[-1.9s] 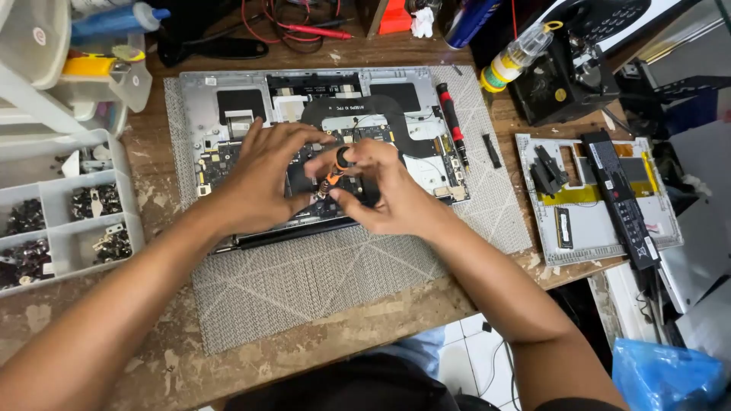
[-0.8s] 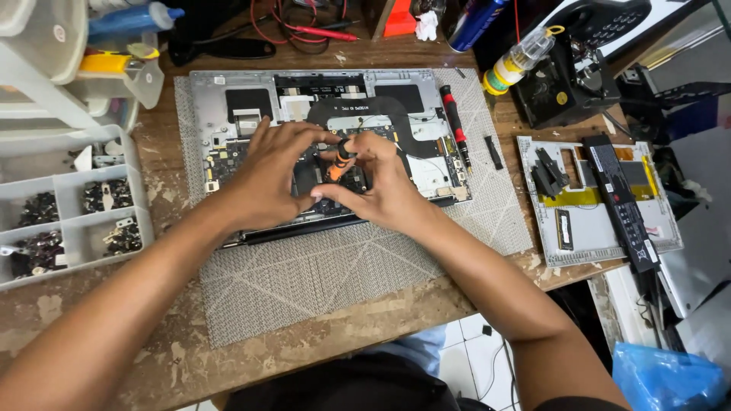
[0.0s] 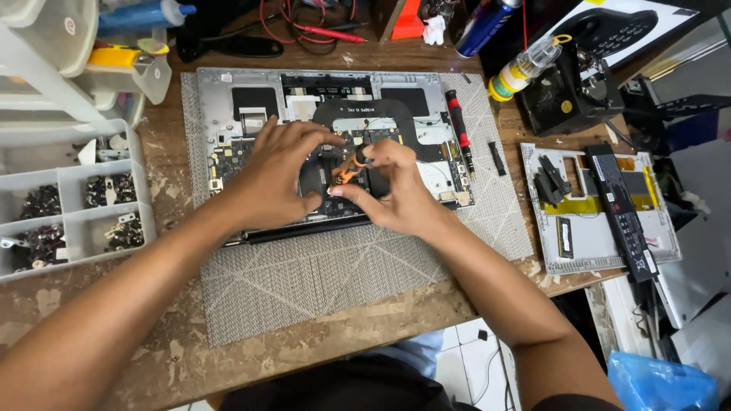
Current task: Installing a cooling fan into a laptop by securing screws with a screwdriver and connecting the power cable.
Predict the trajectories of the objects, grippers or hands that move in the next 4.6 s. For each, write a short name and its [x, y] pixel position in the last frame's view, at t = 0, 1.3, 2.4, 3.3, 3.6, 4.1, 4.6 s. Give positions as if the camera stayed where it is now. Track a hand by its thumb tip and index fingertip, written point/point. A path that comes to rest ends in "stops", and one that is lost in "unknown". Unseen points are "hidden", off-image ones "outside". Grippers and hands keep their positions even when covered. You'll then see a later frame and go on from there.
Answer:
orange and black screwdriver: [349, 169] [395, 136] [386, 138] [394, 136] [392, 133] [387, 138] [386, 142]
left hand: [314, 202]/[340, 144] [334, 188]/[343, 158] [335, 195]/[319, 159] [352, 214]/[352, 174] [351, 213]/[352, 172] [351, 211]/[354, 169] [348, 210]/[346, 172]
right hand: [342, 188]/[368, 155] [379, 154]/[419, 110] [375, 161]/[405, 117] [383, 154]/[414, 120] [369, 154]/[410, 116] [363, 162]/[400, 123] [377, 160]/[399, 130]

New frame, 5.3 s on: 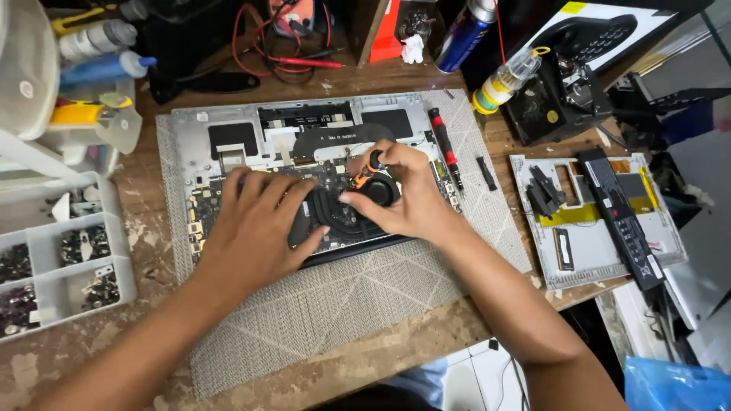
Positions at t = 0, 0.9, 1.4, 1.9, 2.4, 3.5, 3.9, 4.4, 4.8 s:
orange and black screwdriver: [365, 172] [361, 172] [360, 177] [365, 171] [359, 172] [465, 160] stops
small black brush: [485, 172] [485, 172] [485, 172] [485, 172] [485, 172] [484, 177] [484, 178] [436, 150] [364, 197]
left hand: [328, 236]/[313, 180] [326, 240]/[321, 193] [321, 235]/[313, 191] [289, 218]/[302, 190] [299, 217]/[300, 203] [339, 239]/[344, 202] [414, 199]/[411, 181] [406, 156]/[409, 146] [303, 196]/[302, 188]
right hand: [344, 197]/[381, 163] [353, 195]/[377, 161] [348, 197]/[374, 166] [345, 196]/[379, 157] [350, 194]/[377, 158] [473, 187]/[465, 127] [475, 166]/[469, 152] [429, 171]/[425, 146] [354, 208]/[345, 190]

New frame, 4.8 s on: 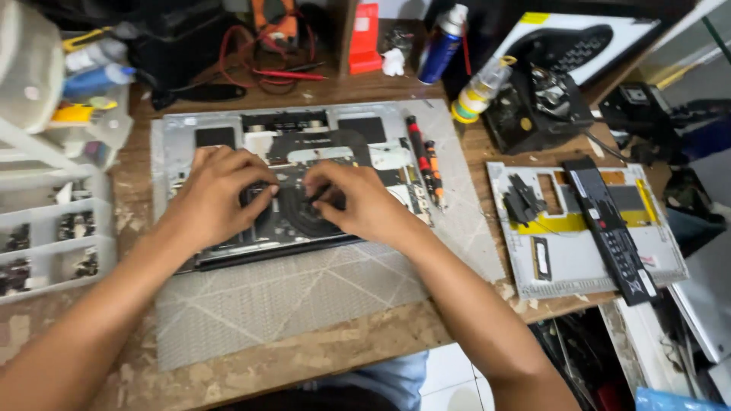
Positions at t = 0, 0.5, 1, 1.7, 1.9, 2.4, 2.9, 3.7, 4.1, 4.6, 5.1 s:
small black brush: [319, 194] hidden hidden hidden hidden [267, 181] [270, 194] [282, 188] [289, 192] [289, 198] [306, 211]
left hand: [272, 194]/[271, 186] [261, 204]/[259, 200] [259, 204]/[259, 197] [260, 204]/[257, 199] [260, 203]/[257, 198] [260, 204]/[256, 199] [258, 204]/[255, 201] [244, 198]/[258, 197] stops
right hand: [314, 205]/[302, 187] [289, 187]/[273, 184] [280, 193]/[265, 189] [288, 191]/[263, 193] [289, 194]/[266, 200] [271, 179]/[257, 176] [269, 202]/[252, 199] [287, 188]/[268, 186] [286, 200]/[269, 199] [285, 204]/[269, 206] [305, 220]/[291, 224]

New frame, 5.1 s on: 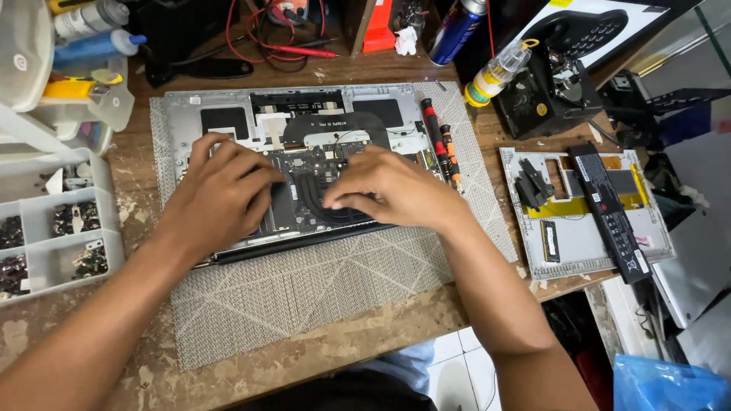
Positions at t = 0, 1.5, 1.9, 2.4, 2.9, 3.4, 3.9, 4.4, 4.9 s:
small black brush: [347, 198] [344, 197] [342, 204] [337, 201] [326, 184] [328, 191] [322, 179] [316, 188] [314, 177]
left hand: [268, 182]/[279, 183] [287, 224]/[302, 217] [286, 221]/[298, 217] [285, 213]/[291, 213] [284, 213]/[291, 209] [275, 202]/[282, 198] [275, 204]/[283, 199] [276, 202]/[280, 198] [268, 198]/[275, 187]
right hand: [338, 207]/[324, 211] [339, 204]/[330, 212] [337, 212]/[326, 220] [331, 207]/[322, 213] [315, 185]/[302, 188] [317, 203]/[305, 205] [311, 177]/[297, 177] [302, 195]/[291, 194] [299, 180]/[290, 184]

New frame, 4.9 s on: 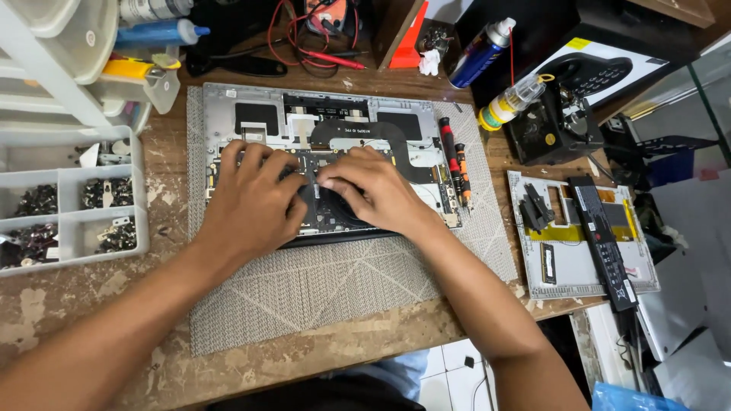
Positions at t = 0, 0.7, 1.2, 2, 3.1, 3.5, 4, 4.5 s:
small black brush: [338, 180] [347, 170] [347, 171] [358, 173] [380, 176] [365, 183] [396, 201] [382, 211]
left hand: [292, 196]/[298, 185] [297, 200]/[305, 194] [296, 200]/[306, 195] [298, 200]/[306, 193] [307, 218]/[337, 197] [309, 224]/[336, 210] [323, 240]/[342, 219] [328, 253]/[349, 220]
right hand: [323, 181]/[315, 184] [335, 173]/[324, 169] [337, 169]/[328, 165] [344, 183]/[334, 179] [358, 188]/[353, 184] [348, 188]/[345, 188] [384, 213]/[376, 212] [377, 221]/[368, 222]

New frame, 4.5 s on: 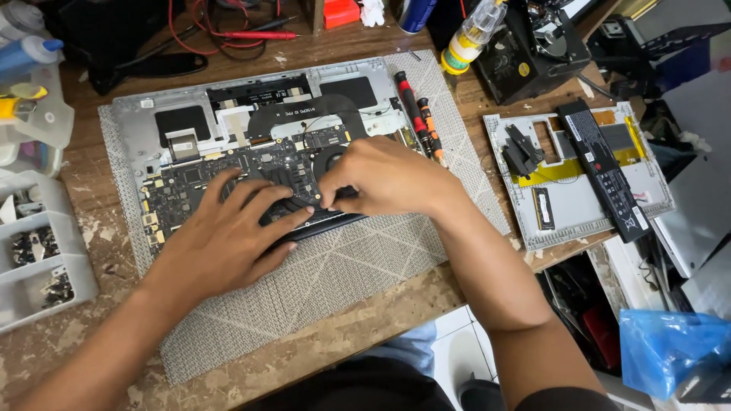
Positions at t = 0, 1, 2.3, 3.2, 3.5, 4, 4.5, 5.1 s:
small black brush: [340, 194] [372, 181] [344, 156] [353, 138] [341, 140] [331, 129] [324, 153] [303, 182]
left hand: [294, 251]/[309, 211] [294, 249]/[305, 207] [295, 249]/[302, 209] [295, 250]/[303, 209] [295, 250]/[302, 210] [294, 250]/[303, 209] [293, 238]/[289, 211] [274, 215]/[269, 171]
right hand: [338, 206]/[327, 210] [366, 202]/[363, 200] [330, 174]/[324, 169] [345, 153]/[339, 157] [327, 153]/[322, 156] [314, 139]/[312, 140] [309, 167]/[304, 168] [291, 200]/[283, 199]

